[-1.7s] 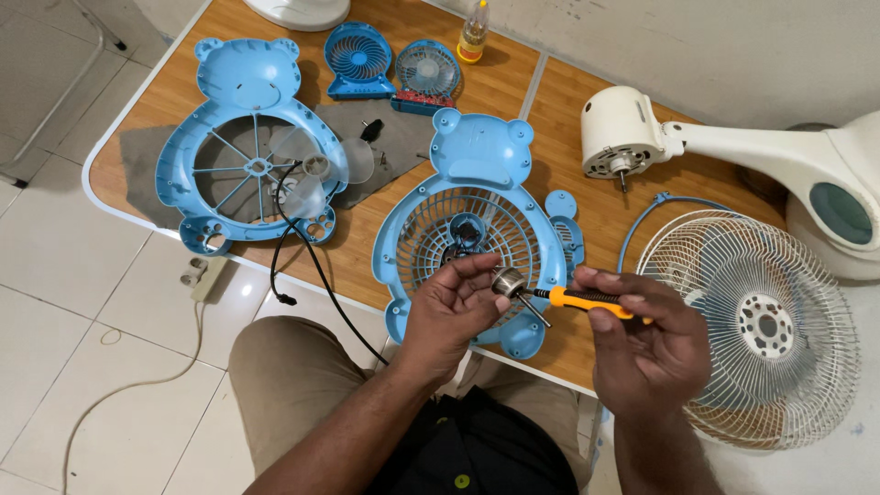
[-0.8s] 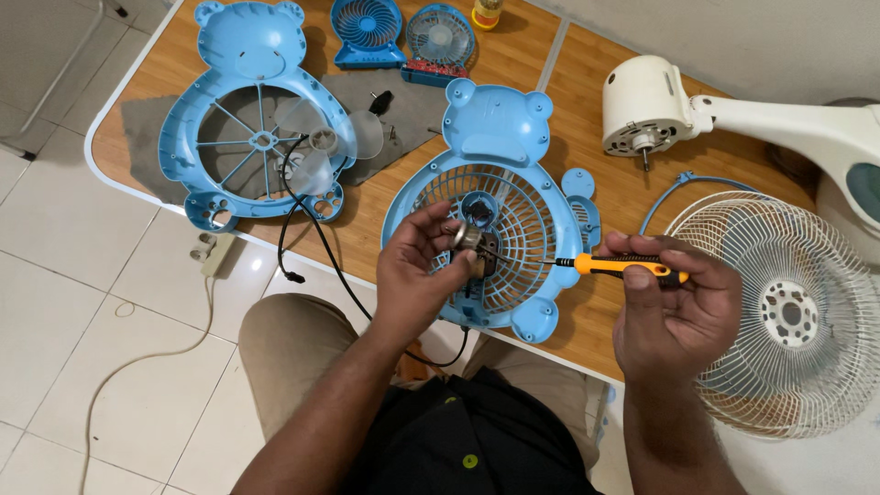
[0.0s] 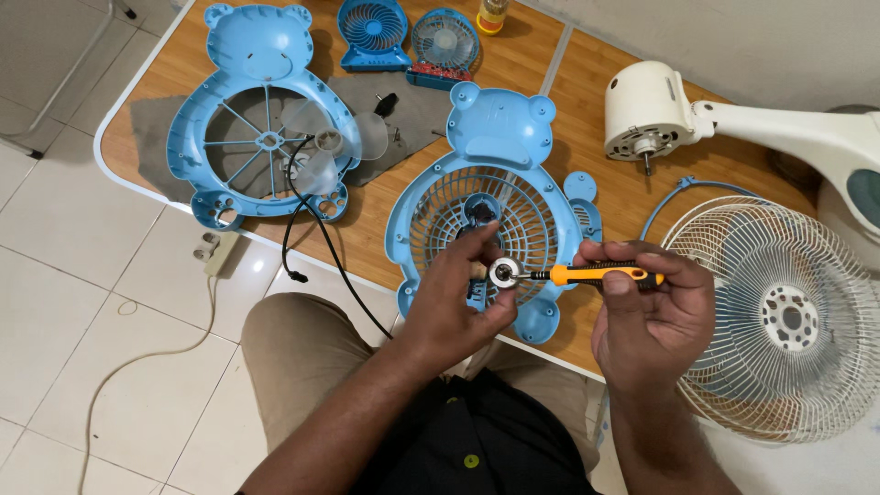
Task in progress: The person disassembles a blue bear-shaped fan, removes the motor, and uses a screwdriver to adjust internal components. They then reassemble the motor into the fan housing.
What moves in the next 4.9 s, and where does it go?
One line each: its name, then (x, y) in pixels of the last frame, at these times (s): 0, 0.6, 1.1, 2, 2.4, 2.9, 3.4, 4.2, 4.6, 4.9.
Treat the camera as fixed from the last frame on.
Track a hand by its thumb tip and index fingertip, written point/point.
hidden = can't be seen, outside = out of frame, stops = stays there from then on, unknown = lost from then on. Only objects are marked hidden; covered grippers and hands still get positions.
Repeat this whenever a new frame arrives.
orange and black screwdriver: (591, 275) (577, 284) (566, 294) (538, 257) (537, 254) (529, 241) (534, 223) hidden hidden hidden
metal motor rotor with shaft: (503, 272) (510, 279) (505, 277) (475, 236) (481, 243) (484, 238) (500, 231) (485, 236) stops
left hand: (509, 296)/(492, 224) (512, 302)/(501, 232) (508, 304)/(496, 235) (466, 228)/(474, 235) (470, 235)/(480, 246) (470, 232)/(481, 248) (429, 233)/(423, 214) (436, 243)/(432, 220) stops
right hand: (612, 279)/(641, 265) (587, 294)/(615, 275) (569, 305)/(593, 276) (510, 268)/(513, 242) (504, 260)/(507, 241) (505, 242)/(509, 229) (512, 223)/(514, 218) (497, 233)/(497, 225) (493, 238)/(497, 228) (488, 238)/(496, 235)

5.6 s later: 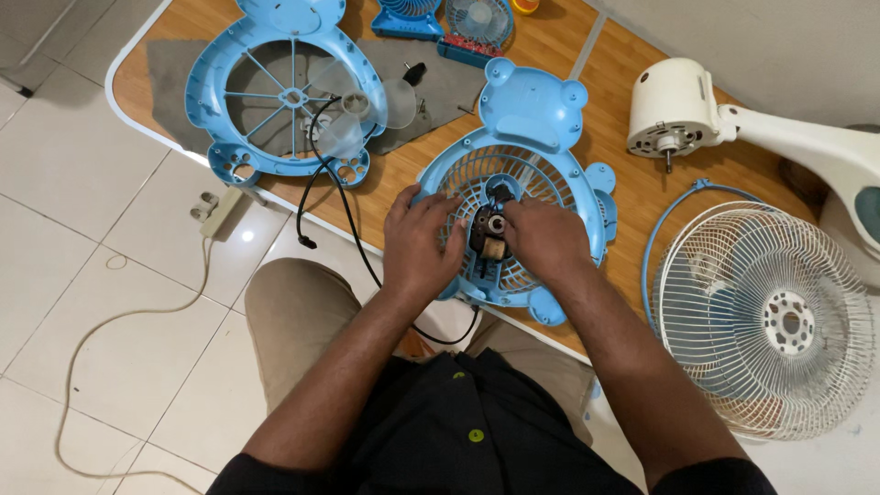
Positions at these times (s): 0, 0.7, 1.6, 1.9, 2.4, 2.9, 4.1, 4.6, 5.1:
left hand: (460, 223)/(458, 200) (458, 225)/(457, 199) (458, 225)/(456, 200) (459, 226)/(456, 200) (458, 226)/(457, 201) (459, 227)/(457, 203) (476, 231)/(469, 225) (481, 243)/(466, 215) (466, 225)/(463, 216)

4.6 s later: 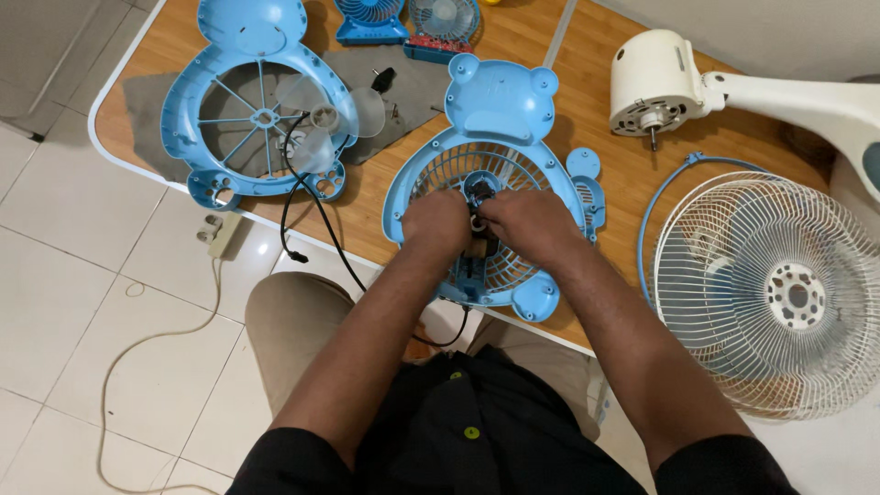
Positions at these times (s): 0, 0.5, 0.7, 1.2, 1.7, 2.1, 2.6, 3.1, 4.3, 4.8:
left hand: (467, 242)/(451, 215) (452, 226)/(448, 216) (445, 209)/(454, 191) (415, 206)/(412, 182) (417, 208)/(414, 183) (417, 209)/(414, 184) (416, 209)/(413, 186) (415, 210)/(413, 188) (414, 213)/(411, 188) (392, 214)/(373, 185)
right hand: (491, 227)/(490, 220) (493, 228)/(493, 220) (488, 227)/(492, 220) (482, 226)/(494, 219) (480, 224)/(491, 219) (483, 228)/(487, 219) (481, 230)/(481, 208) (470, 227)/(497, 217) (467, 214)/(500, 216) (512, 197)/(538, 194)

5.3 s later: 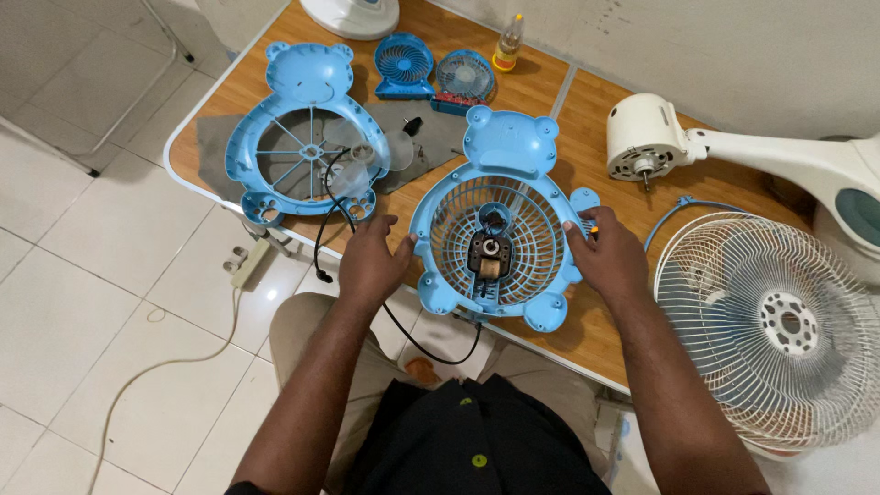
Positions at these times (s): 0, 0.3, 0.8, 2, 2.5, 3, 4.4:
orange and black screwdriver: (593, 231) (599, 232) (573, 212) (576, 221) (573, 236) (572, 270) (522, 241)
small black motor bracket: (413, 125) (413, 125) (413, 125) (442, 99) (520, 197) (528, 236) (496, 232)
left hand: (413, 238)/(392, 220) (399, 197)/(387, 190) (401, 128)/(398, 119) (442, 113)/(429, 111) (514, 201)/(513, 206) (519, 233)/(514, 240) (474, 230)/(485, 220)
right hand: (565, 224)/(585, 217) (576, 225)/(587, 212) (569, 220)/(560, 197) (571, 224)/(560, 207) (554, 229)/(548, 202) (548, 233)/(536, 212) (508, 242)/(511, 234)

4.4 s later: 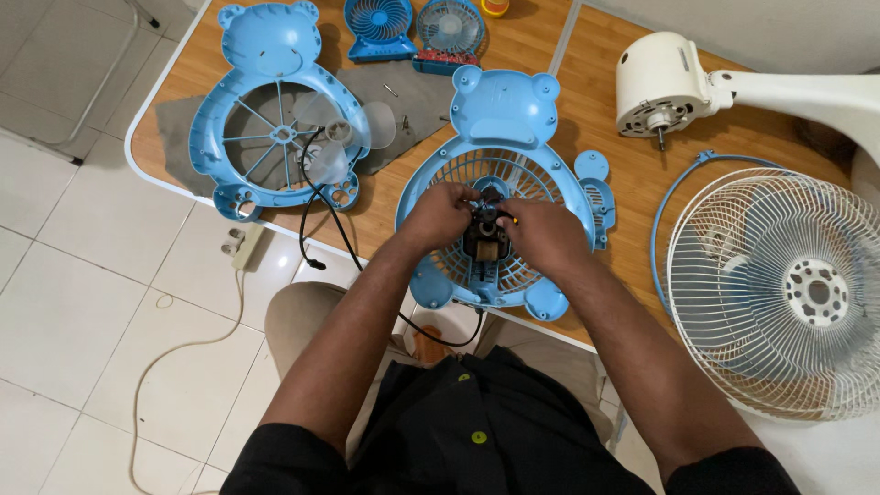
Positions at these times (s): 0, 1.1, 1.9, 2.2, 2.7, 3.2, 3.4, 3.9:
small black motor bracket: (487, 210) (489, 218) (490, 219) (489, 220) (484, 223) (473, 232) stops
left hand: (464, 209)/(476, 195) (467, 210)/(477, 200) (484, 234)/(485, 206) (486, 230)/(488, 212) (469, 225)/(487, 199) (460, 220)/(470, 195) (456, 222)/(464, 185) (417, 213)/(418, 179)
right hand: (499, 223)/(503, 213) (500, 227)/(500, 214) (499, 227)/(499, 215) (500, 232)/(508, 225) (499, 237)/(502, 221) (486, 238)/(482, 219) stops

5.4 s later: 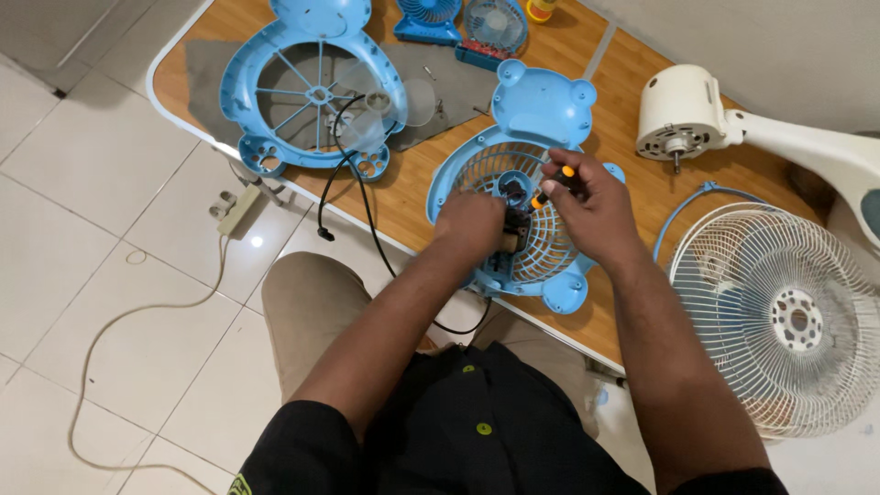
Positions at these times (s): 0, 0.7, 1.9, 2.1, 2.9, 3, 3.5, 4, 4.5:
orange and black screwdriver: (549, 191) (524, 194) (514, 199) (516, 197) (524, 198) (527, 198) (536, 198) (544, 199) (551, 199)
left hand: (504, 237)/(496, 221) (483, 212)/(487, 213) (481, 218)/(481, 212) (482, 217)/(483, 213) (481, 211)/(489, 208) (483, 206)/(495, 197) (450, 184)/(445, 158) (448, 190)/(440, 161) (439, 179)/(429, 157)
right hand: (548, 187)/(552, 157) (521, 197)/(524, 169) (502, 203)/(508, 175) (510, 201)/(511, 171) (518, 199)/(521, 177) (522, 197)/(525, 176) (520, 220)/(518, 205) (509, 229)/(504, 211) (532, 211)/(535, 188)

